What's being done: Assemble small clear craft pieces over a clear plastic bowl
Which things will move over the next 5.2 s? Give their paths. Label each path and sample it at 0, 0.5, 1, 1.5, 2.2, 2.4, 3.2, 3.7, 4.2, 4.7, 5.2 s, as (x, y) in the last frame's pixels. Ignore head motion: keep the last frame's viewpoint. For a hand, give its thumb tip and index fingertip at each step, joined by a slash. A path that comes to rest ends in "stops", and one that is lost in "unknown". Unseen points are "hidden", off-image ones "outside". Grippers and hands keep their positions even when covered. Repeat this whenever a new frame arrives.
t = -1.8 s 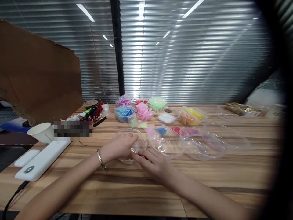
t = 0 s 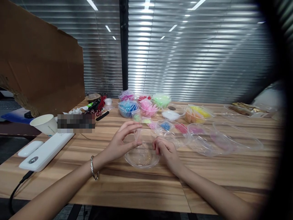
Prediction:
small clear plastic cup: (138, 137) (140, 143) (138, 140) (135, 135) (138, 140) (138, 140) (137, 140) (139, 142) (140, 143) (141, 145) (142, 146)
clear plastic bowl: (142, 150) (142, 149) (142, 149) (142, 149) (144, 154) (147, 160) (147, 160) (151, 159) stops
left hand: (140, 143)/(142, 127) (142, 151)/(141, 125) (140, 146)/(138, 124) (140, 140)/(137, 126) (142, 143)/(140, 130) (143, 144)/(141, 131) (142, 145)/(141, 131) (143, 148)/(142, 131) (144, 152)/(144, 134) (145, 154)/(146, 137) (145, 154)/(148, 138)
right hand: (158, 140)/(158, 155) (155, 142)/(150, 145) (156, 143)/(151, 145) (157, 144)/(153, 143) (145, 155)/(143, 154) (149, 161)/(149, 162) (147, 168)/(148, 171) (149, 148)/(145, 145) (149, 143)/(146, 138) (150, 142)/(146, 137) (150, 143)/(143, 140)

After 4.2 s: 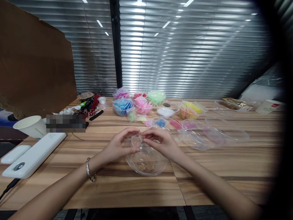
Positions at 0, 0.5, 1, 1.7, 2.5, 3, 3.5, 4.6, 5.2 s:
small clear plastic cup: (136, 141) (137, 143) (137, 144) (137, 144) (137, 144) (137, 144) (138, 145) (138, 148) (138, 148)
left hand: (139, 151)/(139, 132) (140, 152)/(141, 135) (140, 152)/(143, 136) stops
right hand: (144, 141)/(141, 136) (145, 140)/(141, 135) (145, 141)/(138, 138) (147, 141)/(138, 140) (147, 141)/(138, 140) (150, 142)/(138, 143) (150, 140)/(138, 138) (146, 146)/(141, 144) (147, 145)/(142, 141)

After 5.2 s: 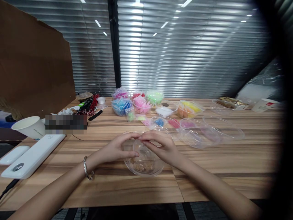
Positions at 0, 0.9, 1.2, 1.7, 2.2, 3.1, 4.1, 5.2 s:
right hand: (146, 144)/(141, 140) (145, 143)/(140, 139) (146, 144)/(141, 140) (146, 144)/(142, 140) (145, 143)/(141, 139) (146, 143)/(144, 133) (149, 138)/(143, 135) (145, 147)/(141, 143)

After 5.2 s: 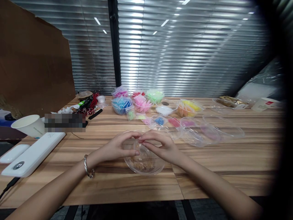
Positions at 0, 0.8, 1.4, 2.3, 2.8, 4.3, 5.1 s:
small clear plastic cup: (137, 145) (136, 146) (132, 138) (133, 139) (133, 138) (133, 139) (135, 146)
left hand: (139, 154)/(142, 137) (139, 153)/(143, 136) (136, 146)/(136, 125) (138, 147)/(138, 127) (139, 147)/(138, 128) (138, 147)/(139, 130) (138, 156)/(131, 144)
right hand: (146, 145)/(141, 141) (150, 144)/(142, 141) (152, 144)/(149, 150) (146, 166)/(136, 155) (148, 162)/(143, 163) (145, 162)/(143, 163) (144, 141)/(145, 144)

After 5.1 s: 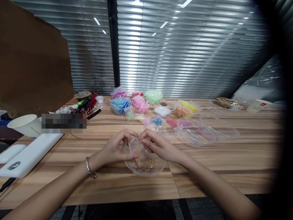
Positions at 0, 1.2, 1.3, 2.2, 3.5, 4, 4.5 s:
small clear plastic cup: (133, 145) (135, 146) (135, 146) (135, 145) (134, 143) (134, 139) (134, 140)
left hand: (136, 156)/(129, 144) (135, 157)/(137, 137) (135, 157)/(138, 138) (135, 154)/(141, 140) (135, 152)/(140, 136) (136, 146)/(139, 132) (136, 148)/(140, 133)
right hand: (142, 141)/(142, 144) (141, 142)/(139, 142) (141, 143)/(138, 142) (141, 143)/(140, 146) (142, 141)/(141, 141) (143, 161)/(137, 162) (151, 166)/(144, 175)

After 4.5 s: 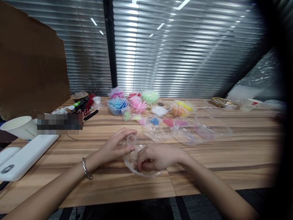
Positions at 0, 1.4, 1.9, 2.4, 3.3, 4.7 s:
right hand: (147, 166)/(141, 174) (151, 179)/(145, 178) (151, 179)/(146, 178) (152, 178)/(148, 178) (150, 177)/(146, 178) (151, 180)/(147, 179)

